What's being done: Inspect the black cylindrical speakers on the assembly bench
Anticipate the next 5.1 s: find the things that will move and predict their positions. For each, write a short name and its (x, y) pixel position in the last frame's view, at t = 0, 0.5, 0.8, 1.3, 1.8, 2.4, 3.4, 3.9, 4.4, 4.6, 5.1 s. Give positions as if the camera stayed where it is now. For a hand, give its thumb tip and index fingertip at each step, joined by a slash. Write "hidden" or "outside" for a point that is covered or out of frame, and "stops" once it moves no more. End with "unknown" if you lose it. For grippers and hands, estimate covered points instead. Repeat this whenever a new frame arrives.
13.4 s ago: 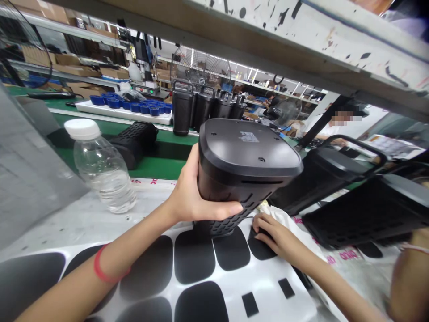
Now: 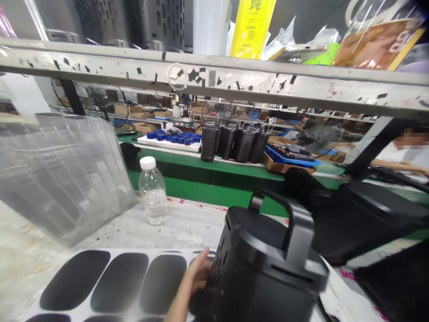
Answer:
black cylindrical speaker with handle: hidden (260, 279) (238, 255) (252, 274) (253, 268) (229, 255) (228, 257) (220, 253) (223, 247) (224, 249) (217, 250)

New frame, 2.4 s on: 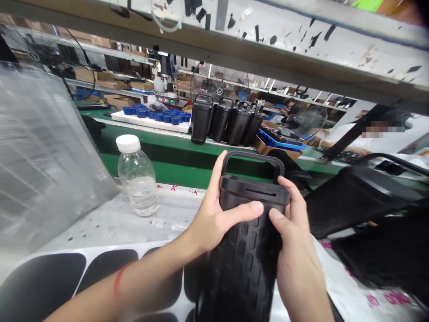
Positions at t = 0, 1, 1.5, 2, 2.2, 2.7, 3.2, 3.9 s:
black cylindrical speaker with handle: (241, 255) (243, 260) (225, 248) (227, 240) (229, 243) (221, 245) (222, 246) (222, 243)
left hand: (263, 202)/(225, 152) (266, 209)/(231, 154) (232, 179)/(223, 156) (231, 177)/(219, 158) (235, 179)/(215, 154) (227, 180)/(224, 159) (237, 182)/(220, 160) (238, 184)/(216, 158)
right hand: (268, 202)/(276, 178) (276, 205)/(280, 184) (230, 278)/(256, 231) unknown

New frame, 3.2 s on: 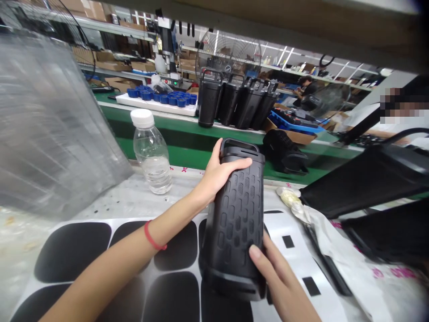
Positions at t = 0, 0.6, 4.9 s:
black cylindrical speaker with handle: (236, 219) (234, 216) (218, 88)
left hand: (253, 158)/(232, 138) (253, 161)/(228, 137) (224, 126)/(232, 132)
right hand: (254, 238)/(253, 219) (243, 250)/(271, 208) (383, 127)/(416, 132)

